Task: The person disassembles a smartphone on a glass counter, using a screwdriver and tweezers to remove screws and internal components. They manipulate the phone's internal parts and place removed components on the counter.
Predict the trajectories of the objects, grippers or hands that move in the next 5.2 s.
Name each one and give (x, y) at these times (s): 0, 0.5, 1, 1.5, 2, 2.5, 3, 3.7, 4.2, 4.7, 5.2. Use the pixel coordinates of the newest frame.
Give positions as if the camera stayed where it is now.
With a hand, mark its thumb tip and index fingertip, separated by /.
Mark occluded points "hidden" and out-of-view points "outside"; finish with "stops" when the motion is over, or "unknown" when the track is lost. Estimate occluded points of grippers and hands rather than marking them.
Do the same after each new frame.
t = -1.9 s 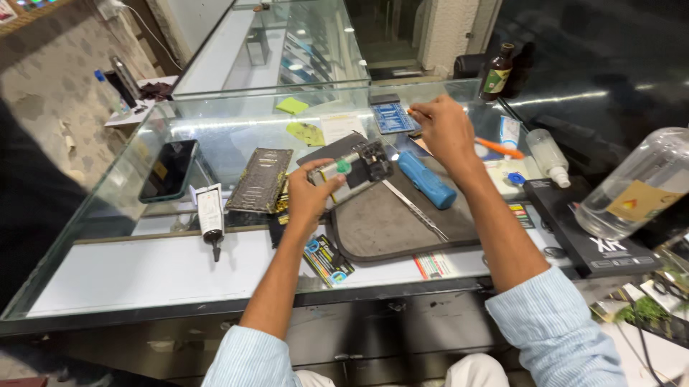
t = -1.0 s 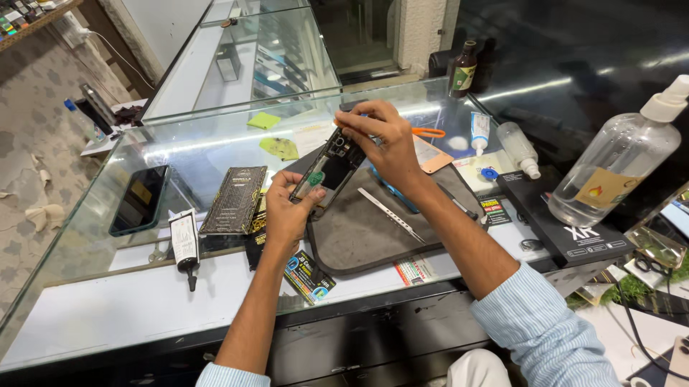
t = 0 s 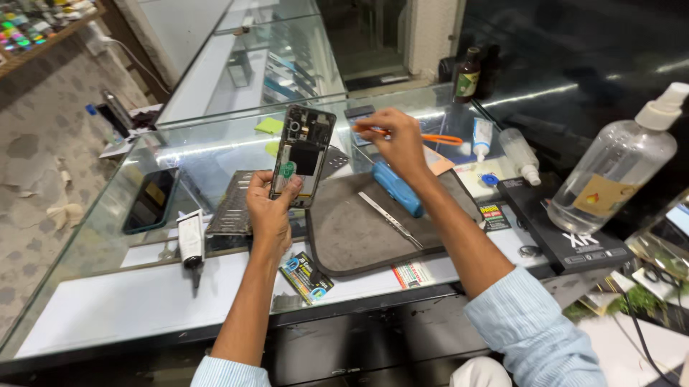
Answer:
opened smartphone with exposed internals: (303, 157) (315, 158) (299, 155) (292, 157) (283, 156) (289, 158) (260, 171) (279, 168) (242, 194) (295, 217) (341, 168)
orange-handled brush tool: (420, 137) (378, 136) (362, 164) (359, 170) (354, 172) (362, 159) (340, 175) (406, 212) (589, 239) outside (526, 268)
left hand: (299, 179)/(282, 176) (310, 180)/(301, 164) (295, 175)/(284, 161) (288, 174)/(277, 163) (282, 175)/(271, 166) (287, 175)/(280, 169) (277, 181)/(269, 165) (290, 184)/(277, 171) (247, 230)/(226, 215) (266, 236)/(269, 224) (341, 176)/(334, 156)
right hand: (360, 132)/(355, 120) (349, 132)/(345, 116) (332, 175)/(318, 164) (328, 197)/(309, 190) (328, 201)/(303, 197) (332, 203)/(315, 197) (315, 204)/(292, 198) (387, 219)/(370, 216) (666, 331)/(642, 313) (669, 267)/(659, 257) (436, 273)/(419, 255)

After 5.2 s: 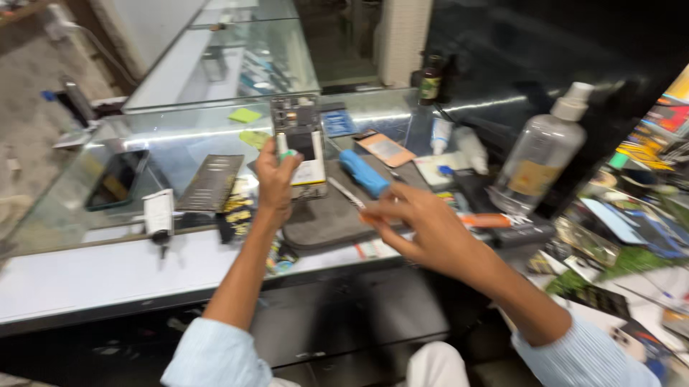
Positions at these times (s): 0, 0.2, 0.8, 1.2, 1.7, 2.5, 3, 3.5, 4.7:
opened smartphone with exposed internals: (299, 145) (281, 133) (279, 129) (279, 132) (276, 135) (308, 157) (303, 152) (306, 154) (312, 147)
orange-handled brush tool: (447, 219) (353, 179) (345, 157) (336, 163) (351, 153) (378, 119) (385, 128) (379, 131) (374, 127)
left hand: (299, 152)/(293, 134) (288, 143)/(279, 129) (289, 141)/(287, 132) (288, 140)/(286, 130) (283, 141)/(281, 132) (315, 156)/(315, 152) (314, 153)/(313, 149) (317, 156)/(312, 147) (321, 154)/(304, 151)
right hand: (377, 228)/(363, 213) (301, 193)/(291, 179) (298, 184)/(286, 174) (290, 191)/(279, 183) (309, 161)/(300, 148) (346, 103)/(348, 92) (336, 119)/(338, 111) (334, 124)/(337, 111) (330, 121)/(330, 106)

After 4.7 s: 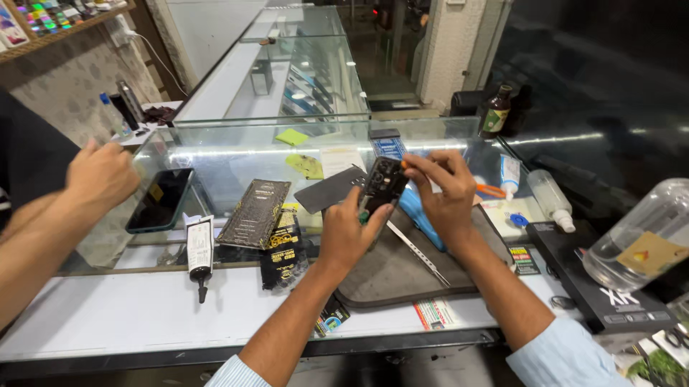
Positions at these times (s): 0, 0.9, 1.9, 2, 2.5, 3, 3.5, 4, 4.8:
opened smartphone with exposed internals: (380, 196) (376, 195) (379, 197) (380, 195) (367, 184) (373, 188) (379, 183) (384, 179) (376, 172)
orange-handled brush tool: (461, 183) (482, 183) (427, 200) (425, 202) (437, 190) (417, 198) (420, 193) (425, 190) (460, 182)
left hand: (390, 206)/(369, 199) (386, 206)/(368, 193) (381, 210)/(377, 187) (383, 210)/(377, 187) (376, 197)/(368, 174) (363, 190)/(349, 179) (352, 186)/(354, 186) (339, 179)/(342, 190) (362, 201)/(358, 203)
right hand: (405, 171)/(409, 154) (426, 163)/(424, 152) (393, 199)/(405, 186) (382, 211)/(398, 190) (395, 189)/(408, 171) (387, 197)/(394, 191) (391, 192)/(399, 182) (400, 185)/(408, 183) (451, 186)/(451, 162)

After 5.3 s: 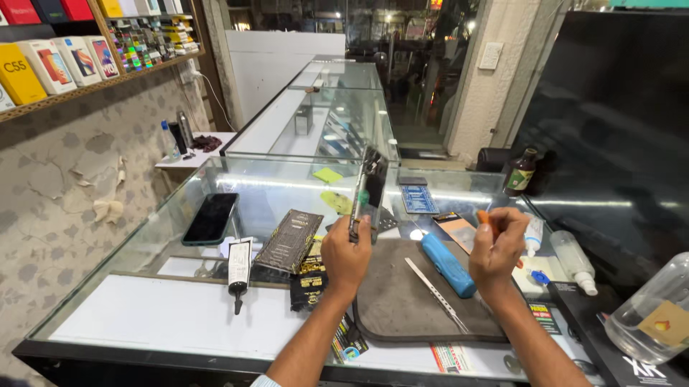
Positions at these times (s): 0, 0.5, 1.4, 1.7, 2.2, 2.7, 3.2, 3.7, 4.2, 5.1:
opened smartphone with exposed internals: (367, 195) (394, 206) (421, 221) (422, 222) (420, 220) (416, 221) (412, 215) (411, 212) (411, 216) (408, 260)
orange-handled brush tool: (493, 231) (440, 262) (464, 263) (468, 259) (457, 272) (461, 270) (459, 274) (454, 265) (502, 230) (480, 235)
left hand: (366, 217)/(359, 228) (389, 229)/(385, 240) (407, 251)/(404, 249) (410, 251)/(404, 250) (406, 253)/(401, 248) (403, 250)/(397, 247) (398, 246)/(395, 243) (391, 248)/(391, 234) (386, 232)/(383, 225) (415, 273)/(425, 265)
right hand: (486, 224)/(495, 214) (406, 250)/(408, 234) (414, 244)/(410, 226) (420, 235)/(419, 218) (406, 249)/(406, 234) (408, 242)/(406, 223) (399, 248)/(394, 228) (402, 249)/(392, 231) (468, 206)/(472, 186) (455, 222)/(462, 195)

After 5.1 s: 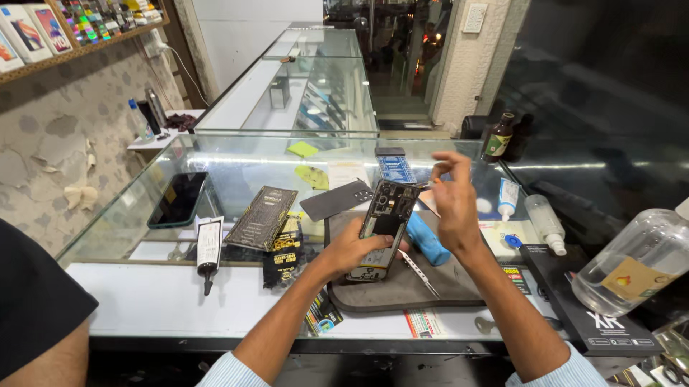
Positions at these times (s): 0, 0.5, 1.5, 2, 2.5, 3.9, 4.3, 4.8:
opened smartphone with exposed internals: (382, 229) (387, 230) (385, 231) (384, 231) (385, 230) (398, 229) stops
orange-handled brush tool: (450, 199) (467, 208) (466, 219) (461, 211) (474, 197) (437, 191) (439, 196) (435, 213)
left hand: (389, 241)/(400, 233) (393, 243)/(400, 238) (390, 243)/(400, 239) (392, 244)/(401, 239) (393, 244)/(403, 240) (398, 249)/(407, 249) stops
right hand: (425, 188)/(432, 160) (414, 183)/(406, 169) (412, 193)/(412, 184) (406, 196)/(402, 180) (418, 197)/(413, 181) (418, 194)/(416, 185) (425, 198)/(417, 188) (417, 195)/(420, 192)

